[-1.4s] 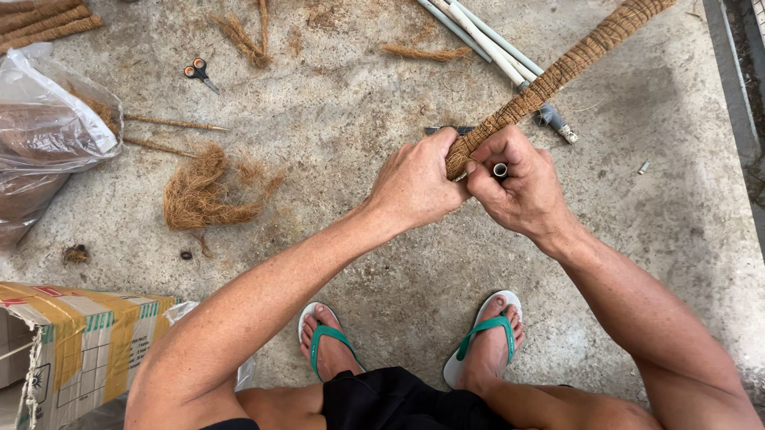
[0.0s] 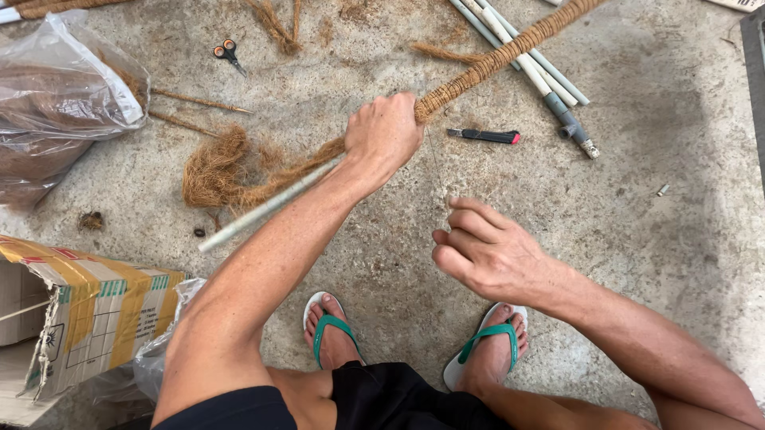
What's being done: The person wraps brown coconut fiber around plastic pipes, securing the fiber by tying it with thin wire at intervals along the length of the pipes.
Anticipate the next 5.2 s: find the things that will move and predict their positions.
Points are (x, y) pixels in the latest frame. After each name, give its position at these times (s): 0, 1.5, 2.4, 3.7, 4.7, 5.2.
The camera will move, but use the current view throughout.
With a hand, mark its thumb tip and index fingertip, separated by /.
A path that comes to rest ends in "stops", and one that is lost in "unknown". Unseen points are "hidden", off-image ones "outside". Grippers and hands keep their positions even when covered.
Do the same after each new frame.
pipe wrapped in coconut fiber: (418, 112) (416, 172) (429, 184) (427, 126) (424, 186) (435, 191)
left hand: (409, 124)/(405, 118) (412, 154)/(403, 165) (434, 157)/(415, 176) (433, 153)/(432, 153) (439, 187)/(436, 193) (443, 185)/(438, 190)
right hand: (442, 254)/(449, 250) (506, 165)/(546, 176) (535, 128)/(567, 135) (510, 179)/(540, 206) (483, 177)/(531, 192) (494, 162)/(540, 166)

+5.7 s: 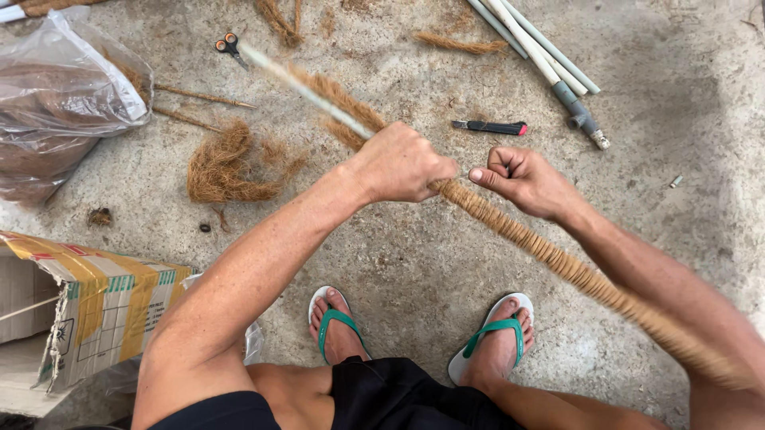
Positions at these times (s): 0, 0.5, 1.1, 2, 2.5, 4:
pipe wrapped in coconut fiber: (433, 179) (433, 126) (420, 145) (423, 177) (437, 182) (414, 132)
left hand: (440, 171)/(426, 180) (442, 147)/(437, 147) (404, 144)/(408, 153) (436, 171)/(432, 175) (443, 186)/(428, 191) (401, 139)/(403, 143)
right hand: (474, 175)/(507, 185) (454, 195)/(486, 210) (460, 221)/(474, 221) (480, 155)/(525, 160) (469, 177)/(502, 186) (448, 246)/(455, 241)

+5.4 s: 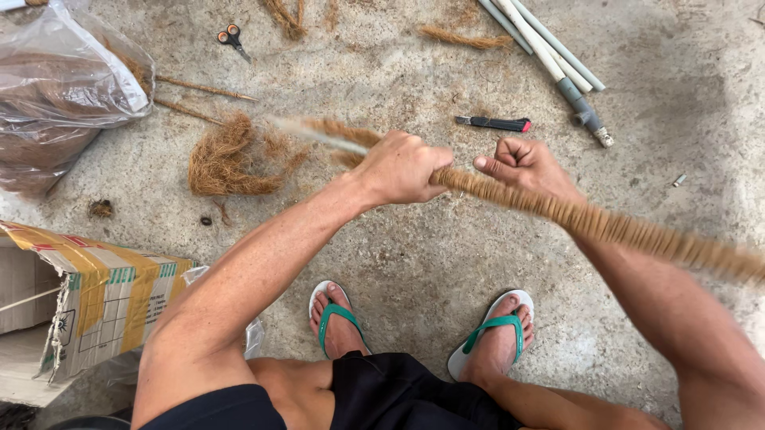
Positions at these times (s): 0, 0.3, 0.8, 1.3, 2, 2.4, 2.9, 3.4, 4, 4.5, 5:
pipe wrapped in coconut fiber: (438, 176) (438, 122) (417, 102) (423, 141) (410, 163) (431, 182) (442, 119) (458, 89) (436, 114) (417, 133) (414, 137)
small spool of thin wire: hidden hidden (498, 219) hidden hidden hidden hidden (547, 83) (472, 115) (460, 108) (453, 114)
left hand: (449, 176)/(434, 176) (442, 149)/(445, 141) (424, 131)/(421, 128) (409, 136)/(412, 141) (423, 152)/(419, 157) (437, 168)/(430, 175) (453, 147)/(438, 151) (492, 110)/(480, 118) (459, 141)/(452, 143) (447, 158)/(431, 107) (446, 161)/(427, 127)
right hand: (478, 158)/(509, 174) (477, 169)/(505, 190) (463, 215)/(497, 226) (456, 232)/(475, 235) (497, 165)/(542, 181) (507, 129)/(552, 148) (507, 129)/(544, 148) (493, 82)/(503, 42) (435, 133)/(436, 128) (421, 130)/(420, 120) (411, 137)/(419, 129)

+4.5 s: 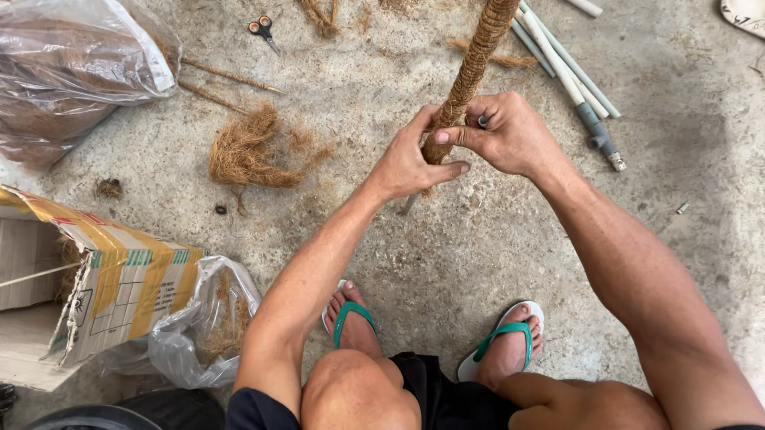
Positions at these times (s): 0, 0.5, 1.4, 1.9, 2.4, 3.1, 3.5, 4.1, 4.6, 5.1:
pipe wrapped in coconut fiber: (439, 141) (434, 145) (433, 144) (436, 142) (437, 141) (442, 138) (445, 138) (442, 140) (422, 129) (419, 126)
small spool of thin wire: (483, 121) (475, 126) (476, 126) (480, 128) (476, 131) (479, 133) (482, 136) (500, 141) (535, 157) (513, 162)
left hand: (466, 167)/(454, 118) (462, 171)/(446, 137) (454, 166)/(451, 148) (449, 182)/(443, 159) (450, 178)/(432, 184) (464, 151)/(447, 135) (461, 157)/(457, 133) (466, 150)/(459, 125) (441, 129)/(431, 138) (441, 130)/(427, 142)
right hand: (444, 139)/(442, 129) (434, 144)/(440, 138) (432, 143)/(455, 146) (436, 143)/(455, 145) (434, 144)/(449, 146) (438, 146)/(447, 140) (441, 150)/(445, 139) (463, 142)/(470, 135) (490, 145)/(493, 140) (481, 153)/(479, 144)

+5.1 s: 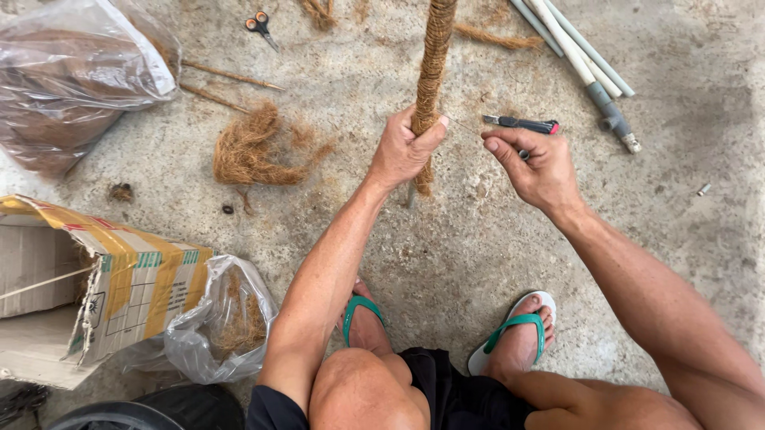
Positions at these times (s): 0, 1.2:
pipe wrapped in coconut fiber: (423, 119) (422, 103)
small spool of thin wire: (524, 154) (476, 187)
left hand: (447, 123)/(433, 136) (442, 106)/(433, 117)
right hand: (489, 145)/(487, 136) (448, 179)/(442, 162)

